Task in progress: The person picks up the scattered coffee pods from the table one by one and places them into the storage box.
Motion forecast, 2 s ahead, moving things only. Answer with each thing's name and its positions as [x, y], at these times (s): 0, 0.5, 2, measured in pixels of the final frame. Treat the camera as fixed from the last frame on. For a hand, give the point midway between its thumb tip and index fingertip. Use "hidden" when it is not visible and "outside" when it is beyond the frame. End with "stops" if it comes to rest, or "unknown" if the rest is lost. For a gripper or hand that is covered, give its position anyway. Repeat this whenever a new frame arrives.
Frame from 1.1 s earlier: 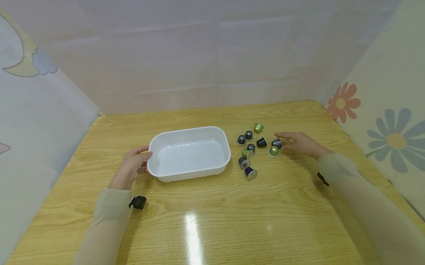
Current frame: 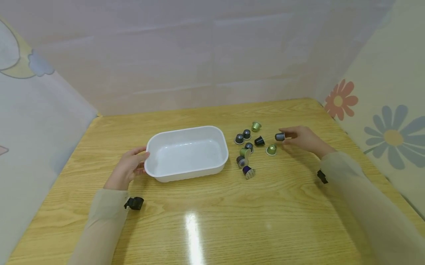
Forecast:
blue-gray coffee pod: [280, 137] [274, 134] [249, 126]
right hand: [285, 136] [281, 132] [256, 126]

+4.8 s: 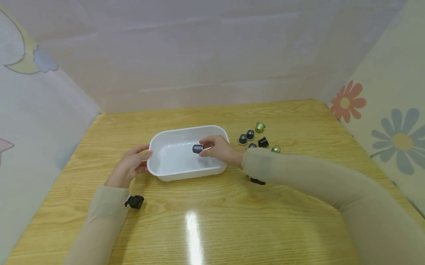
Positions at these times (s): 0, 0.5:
blue-gray coffee pod: [198, 149] [197, 161]

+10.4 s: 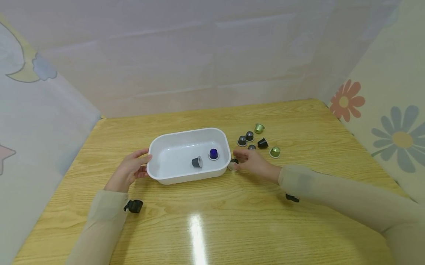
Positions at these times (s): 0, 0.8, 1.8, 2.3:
dark gray coffee pod: [233, 165] [233, 165] [242, 156] [234, 153]
right hand: [237, 159] [238, 162] [246, 155] [239, 152]

